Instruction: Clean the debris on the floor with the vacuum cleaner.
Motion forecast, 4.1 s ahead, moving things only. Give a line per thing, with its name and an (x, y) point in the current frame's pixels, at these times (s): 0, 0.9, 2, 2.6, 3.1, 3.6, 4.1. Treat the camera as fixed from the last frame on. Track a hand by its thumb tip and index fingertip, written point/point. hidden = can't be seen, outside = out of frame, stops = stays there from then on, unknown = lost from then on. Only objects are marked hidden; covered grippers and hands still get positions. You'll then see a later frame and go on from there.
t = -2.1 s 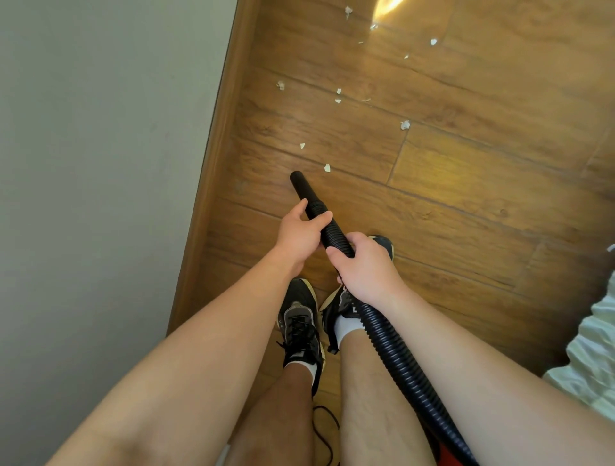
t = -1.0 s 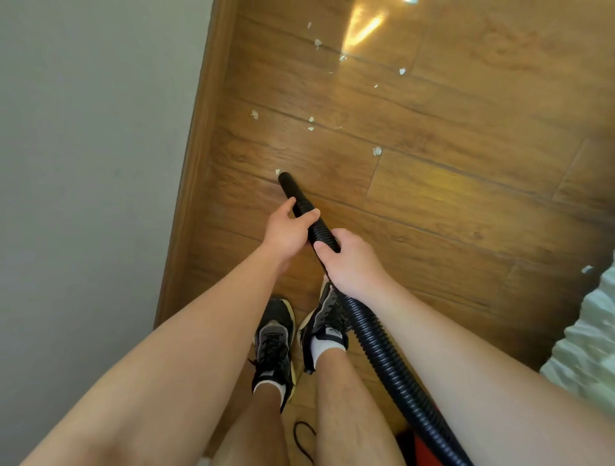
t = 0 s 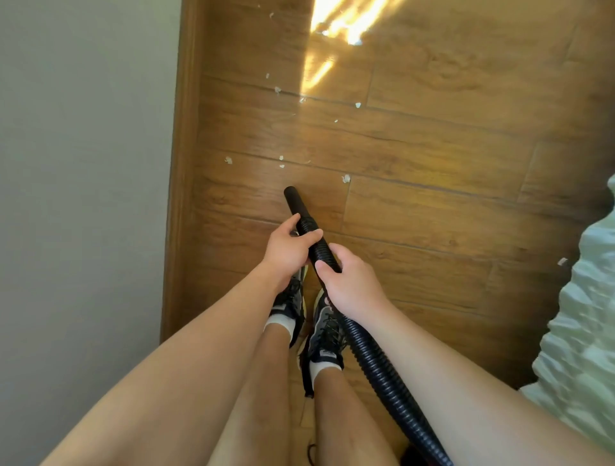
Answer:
vacuum cleaner with black ribbed hose: (356, 336) (376, 335) (344, 294) (334, 279) (314, 271) (307, 266) (334, 246)
left hand: (319, 231)/(297, 213) (365, 224)/(343, 203) (309, 195)/(287, 182) (301, 179)/(280, 166) (273, 176)/(253, 164) (257, 178)/(236, 171) (290, 150)/(266, 144)
right hand: (319, 258)/(322, 240) (362, 246)/(365, 234) (304, 212)/(302, 208) (294, 196)/(293, 193) (265, 197)/(272, 191) (251, 198)/(261, 191) (283, 172)/(290, 170)

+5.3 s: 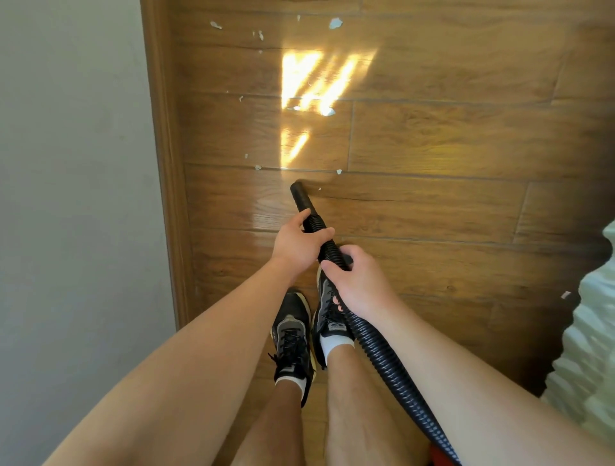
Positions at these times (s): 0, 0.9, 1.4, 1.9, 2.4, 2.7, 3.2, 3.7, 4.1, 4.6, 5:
vacuum cleaner with black ribbed hose: (364, 332) (396, 327) (379, 320) (342, 313) (317, 297) (309, 292) (312, 266) (318, 250) (332, 246) (348, 245) (351, 224)
left hand: (335, 229)/(308, 210) (372, 216)/(346, 195) (344, 209)/(319, 189) (305, 209)/(277, 194) (277, 193)/(256, 185) (273, 190)/(250, 182) (285, 155)/(271, 154) (302, 142)/(286, 147) (322, 146)/(308, 144) (341, 133)/(318, 135) (333, 129)/(317, 112)
right hand: (325, 258)/(330, 249) (368, 244)/(373, 233) (338, 242)/(345, 229) (295, 242)/(300, 231) (263, 222)/(269, 215) (257, 218)/(262, 212) (266, 182)/(275, 181) (282, 170)/(289, 168) (300, 163)/(307, 164) (317, 161)/(322, 162) (317, 143)/(319, 141)

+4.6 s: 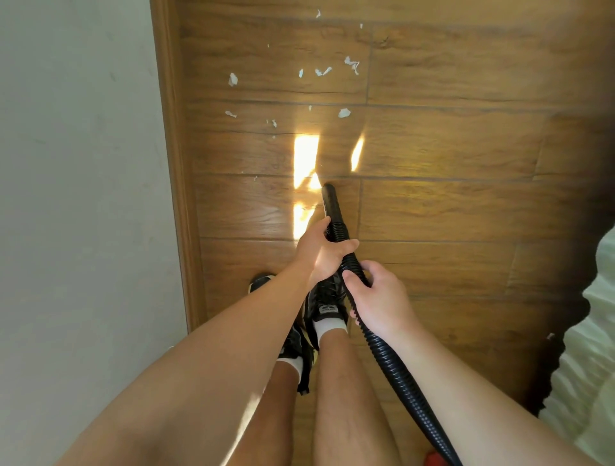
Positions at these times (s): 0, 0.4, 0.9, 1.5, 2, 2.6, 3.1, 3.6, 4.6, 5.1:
vacuum cleaner with black ribbed hose: (379, 347) (383, 333) (376, 318) (356, 312) (339, 306) (344, 291) (356, 269) (350, 262) (320, 230) (312, 201)
left hand: (365, 239)/(336, 224) (356, 230)/(342, 219) (346, 216)/(316, 199) (309, 217)/(283, 202) (283, 212)/(257, 197) (286, 193)/(258, 180) (305, 174)/(290, 177) (311, 167)/(293, 167) (270, 141)/(252, 128) (270, 117)/(246, 94)
right hand: (346, 268)/(348, 262) (346, 254)/(348, 251) (335, 242)/(332, 244) (298, 246)/(303, 247) (276, 239)/(285, 246) (279, 222)/(289, 216) (294, 203)/(297, 202) (298, 191)/(300, 191) (259, 158)/(261, 161) (254, 129)/(255, 127)

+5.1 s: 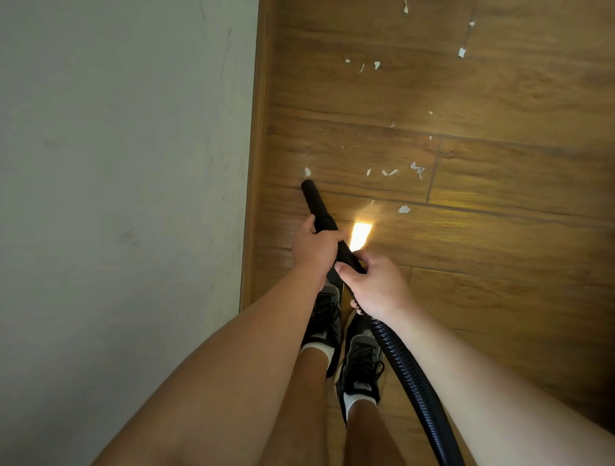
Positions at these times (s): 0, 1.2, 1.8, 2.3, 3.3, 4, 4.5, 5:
vacuum cleaner with black ribbed hose: (383, 334) (402, 364) (424, 378) (445, 358) (475, 332) (464, 322) (457, 295) (446, 278)
left hand: (346, 235)/(330, 220) (389, 254)/(375, 234) (423, 268)/(404, 248) (441, 247)/(413, 223) (453, 221)/(415, 204) (422, 215)/(396, 206) (404, 190)/(375, 181) (390, 174)/(360, 166)
right hand: (337, 259)/(340, 262) (380, 286)/(380, 294) (415, 300)/(414, 307) (437, 275)/(437, 282) (455, 246)/(450, 249) (425, 242)/(421, 247) (412, 217)/(408, 227) (397, 198)/(396, 210)

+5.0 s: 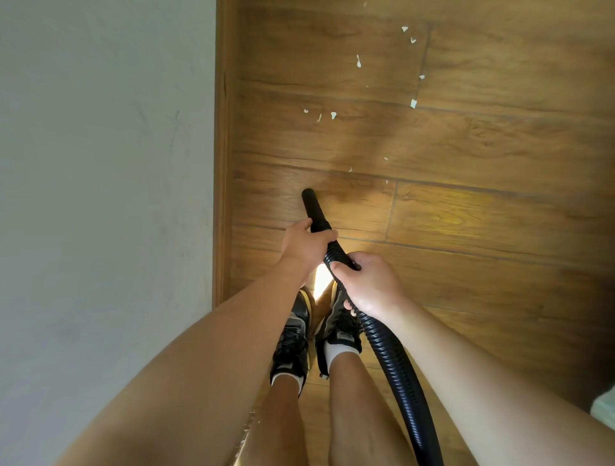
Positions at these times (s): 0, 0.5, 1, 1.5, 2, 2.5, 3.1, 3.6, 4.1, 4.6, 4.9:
vacuum cleaner with black ribbed hose: (378, 332) (391, 331) (395, 331) (403, 341) (414, 328) (401, 310) (381, 271) (368, 259) (382, 240) (413, 230) (421, 231)
left hand: (336, 229)/(313, 216) (356, 226)/(335, 210) (375, 218)/(357, 200) (402, 228)/(378, 206) (410, 216)/(386, 194) (385, 197)/(365, 179) (357, 161)/(336, 147) (334, 152)/(315, 140) (345, 131)/(321, 122) (387, 119)/(365, 111) (399, 121)/(375, 110)
right hand: (334, 260)/(335, 269) (353, 253)/(350, 259) (368, 245)/(365, 251) (391, 254)/(385, 261) (402, 238)/(397, 243) (379, 220)/(376, 219) (352, 180)/(350, 181) (332, 170)/(329, 174) (341, 145)/(337, 144) (384, 133)/(377, 143) (397, 135)/(389, 143)

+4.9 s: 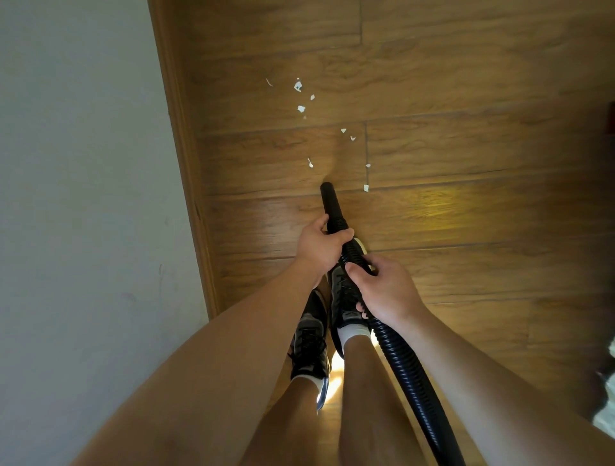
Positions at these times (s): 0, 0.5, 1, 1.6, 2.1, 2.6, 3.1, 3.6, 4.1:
vacuum cleaner with black ribbed hose: (387, 337) (406, 342) (419, 331) (413, 320) (394, 316) (397, 303) (408, 297) (403, 278) (393, 262)
left hand: (351, 231)/(331, 214) (382, 235)/(360, 217) (393, 220)/(369, 201) (377, 212)/(354, 196) (345, 212)/(330, 200) (349, 196)/(340, 188) (374, 190)/(362, 179) (369, 173)/(361, 162) (351, 157)/(337, 152)
right hand: (348, 261)/(344, 268) (379, 262)/(374, 269) (393, 247)/(387, 253) (378, 241)/(375, 235) (350, 242)/(348, 248) (352, 224)/(349, 233) (372, 216)/(367, 220) (368, 195)/(364, 199) (349, 176)/(346, 182)

